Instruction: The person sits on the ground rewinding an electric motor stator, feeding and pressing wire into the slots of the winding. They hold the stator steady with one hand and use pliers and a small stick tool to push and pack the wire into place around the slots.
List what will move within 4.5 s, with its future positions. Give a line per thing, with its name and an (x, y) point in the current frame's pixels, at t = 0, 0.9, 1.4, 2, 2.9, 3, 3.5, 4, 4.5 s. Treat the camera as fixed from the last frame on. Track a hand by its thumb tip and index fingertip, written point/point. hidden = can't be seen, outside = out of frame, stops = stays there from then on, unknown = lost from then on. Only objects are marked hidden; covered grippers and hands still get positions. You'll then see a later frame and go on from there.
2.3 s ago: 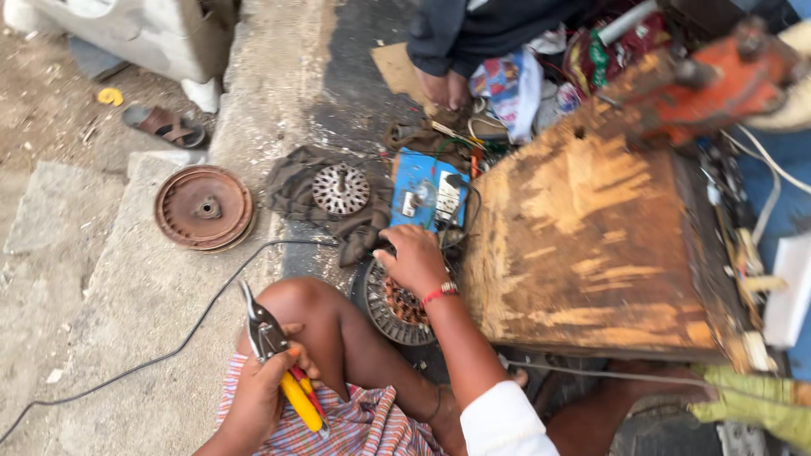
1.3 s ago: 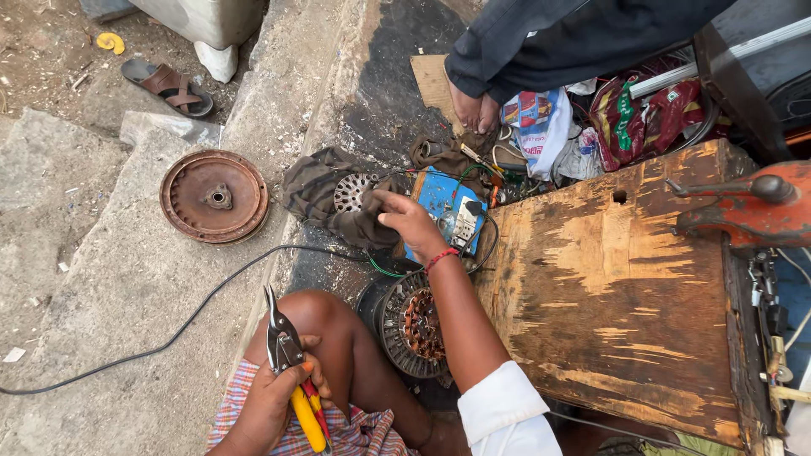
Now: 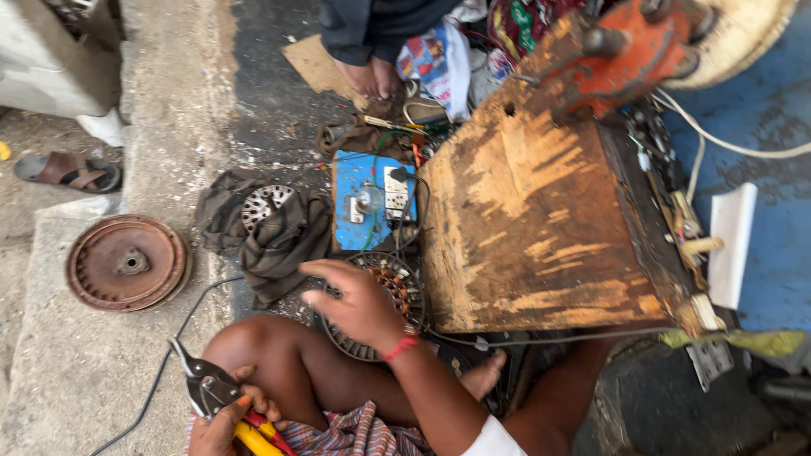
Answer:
snips with yellow and red handles: (228, 408) (310, 355) (290, 288) (289, 268) (322, 336) (341, 352) (421, 418) (424, 435) (414, 431)
long cream-handled screwdriver: (395, 125) (395, 125) (395, 125) (400, 123) (491, 282) (514, 316) (537, 398) (520, 428) (514, 431)
left hand: (244, 401)/(249, 371) (323, 351)/(321, 323) (292, 277)/(304, 256) (293, 274)/(316, 252) (295, 307)/(344, 291) (320, 323)/(363, 307) (407, 386)/(443, 412) (423, 401)/(440, 410) (417, 400)/(429, 379)
right hand: (310, 298)/(306, 270) (421, 337)/(416, 323) (396, 141)/(396, 128) (385, 123)/(380, 122) (539, 298)/(596, 265) (579, 357)/(625, 332) outside/(625, 452) outside outside

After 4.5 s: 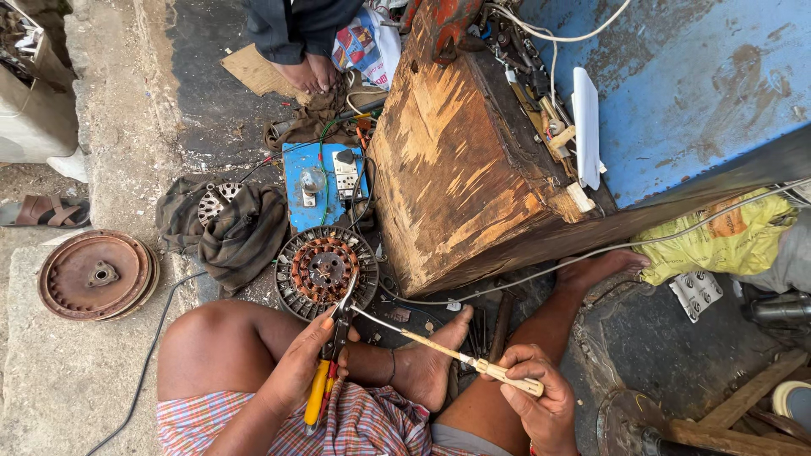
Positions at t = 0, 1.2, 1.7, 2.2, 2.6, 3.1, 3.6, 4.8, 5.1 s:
snips with yellow and red handles: (331, 353) (322, 368) stops
long cream-handled screwdriver: (446, 351) (441, 369) (428, 382) (429, 360) (425, 351) stops
left hand: (327, 322)/(346, 307) (308, 323)/(327, 328) (312, 323)/(320, 323) (315, 324)/(320, 324) stops
right hand: (506, 386)/(509, 377) (494, 396)/(497, 391) (466, 400)/(466, 385) (469, 386)/(468, 366) (463, 374)/(464, 356) (466, 374)/(463, 359) (468, 375)/(463, 363) (472, 376)/(461, 363) (473, 379)/(460, 366)

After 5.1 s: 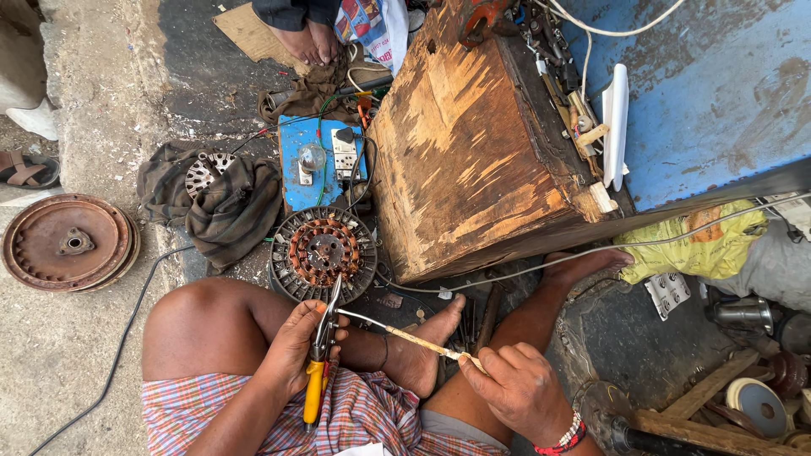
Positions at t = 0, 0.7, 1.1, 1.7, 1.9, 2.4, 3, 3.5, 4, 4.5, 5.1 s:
right hand: (475, 370)/(464, 356) (471, 371)/(465, 361) (471, 369)/(465, 359) (472, 368)/(465, 358) (470, 367)/(463, 357) (471, 369)/(463, 357) (472, 370)/(464, 358) (471, 371)/(465, 359) (470, 371)/(464, 357) (460, 373)/(463, 353) (456, 370)/(464, 361)

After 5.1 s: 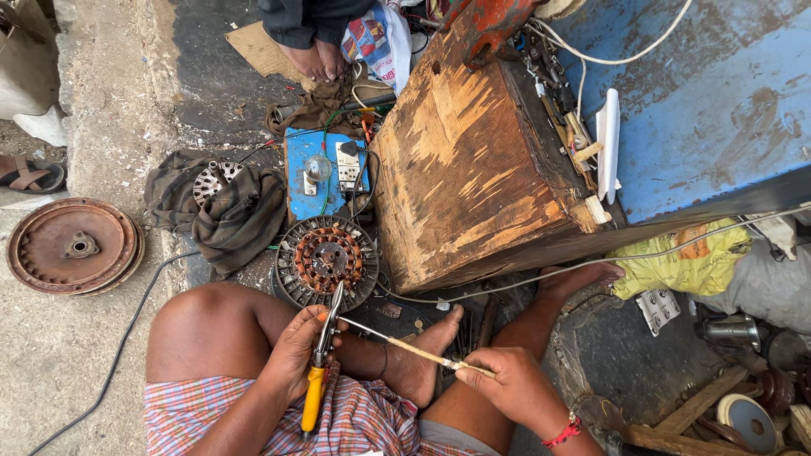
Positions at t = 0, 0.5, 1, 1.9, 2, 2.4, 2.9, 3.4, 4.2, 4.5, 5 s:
long cream-handled screwdriver: (419, 352) (410, 353) (406, 307) (420, 355) (421, 355) (424, 355) (426, 355) (427, 353) (422, 351) (416, 357) (416, 356)
left hand: (323, 314)/(328, 312) (313, 311)/(323, 312) (338, 330)/(346, 331) (324, 318)/(334, 323) (324, 318)/(334, 324) (326, 317)/(335, 324) (327, 318)/(336, 324) (328, 318)/(338, 324) (326, 319)/(332, 323) (322, 317)/(330, 321) (318, 318)/(326, 322)
right hand: (457, 376)/(465, 367) (448, 381)/(463, 371) (451, 352)/(450, 348) (473, 383)/(472, 370) (476, 383)/(473, 370) (480, 380)/(473, 368) (483, 380)/(474, 365) (485, 377)/(474, 362) (467, 365)/(465, 363) (453, 385)/(462, 368) (450, 374)/(457, 378)

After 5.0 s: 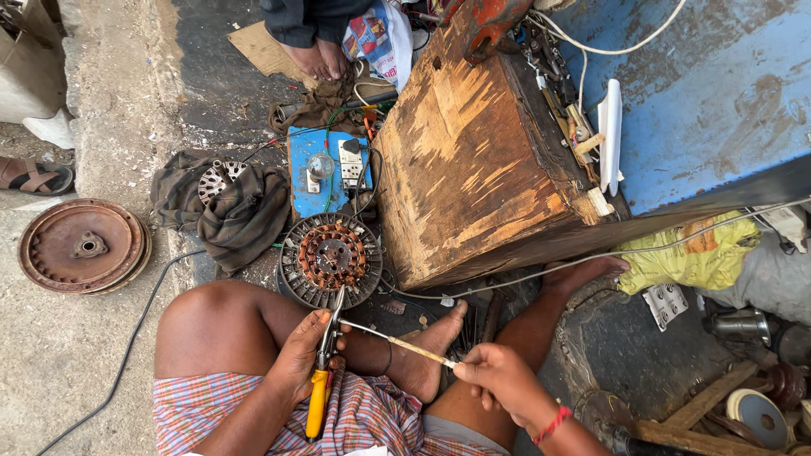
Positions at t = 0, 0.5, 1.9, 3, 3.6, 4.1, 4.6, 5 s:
snips with yellow and red handles: (323, 364) (320, 361) (317, 348) (326, 345) stops
long cream-handled screwdriver: (421, 351) (412, 350) (419, 316) stops
left hand: (323, 314)/(331, 318) (318, 312)/(325, 315) (318, 302)/(327, 300) (328, 296)/(338, 301) stops
right hand: (455, 368)/(461, 372) (445, 378)/(460, 371) (457, 331)/(468, 323) (466, 339)/(467, 323) stops

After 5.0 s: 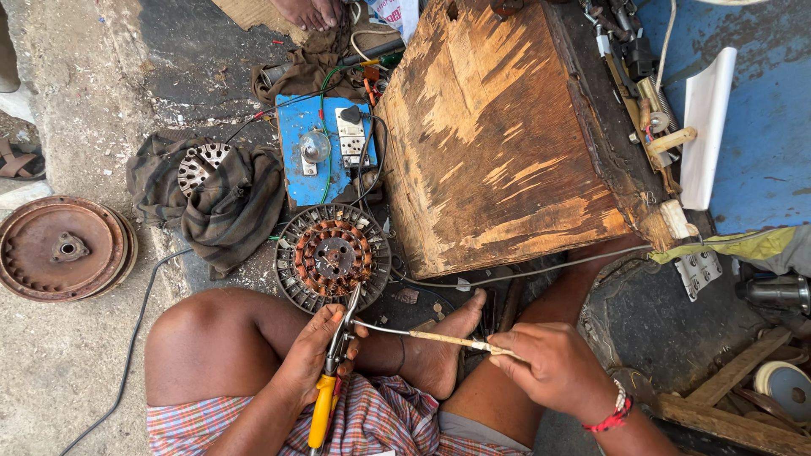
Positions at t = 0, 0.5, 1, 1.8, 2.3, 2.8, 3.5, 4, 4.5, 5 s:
long cream-handled screwdriver: (442, 338) (439, 341) (439, 341) (432, 339) (433, 348) (426, 355) (426, 359) (420, 362) (425, 358) (428, 362)
left hand: (337, 313)/(342, 314) (335, 306)/(341, 310) (336, 314)/(345, 312) (324, 303)/(333, 307) stops
right hand: (494, 362)/(495, 343) (484, 354)/(487, 348) (484, 363)/(501, 351) (477, 365)/(493, 352) (477, 373)/(488, 366) (467, 377)/(471, 378) (469, 391)/(483, 387) (464, 382)/(468, 392) (465, 394)/(483, 387) (468, 402)/(492, 395)

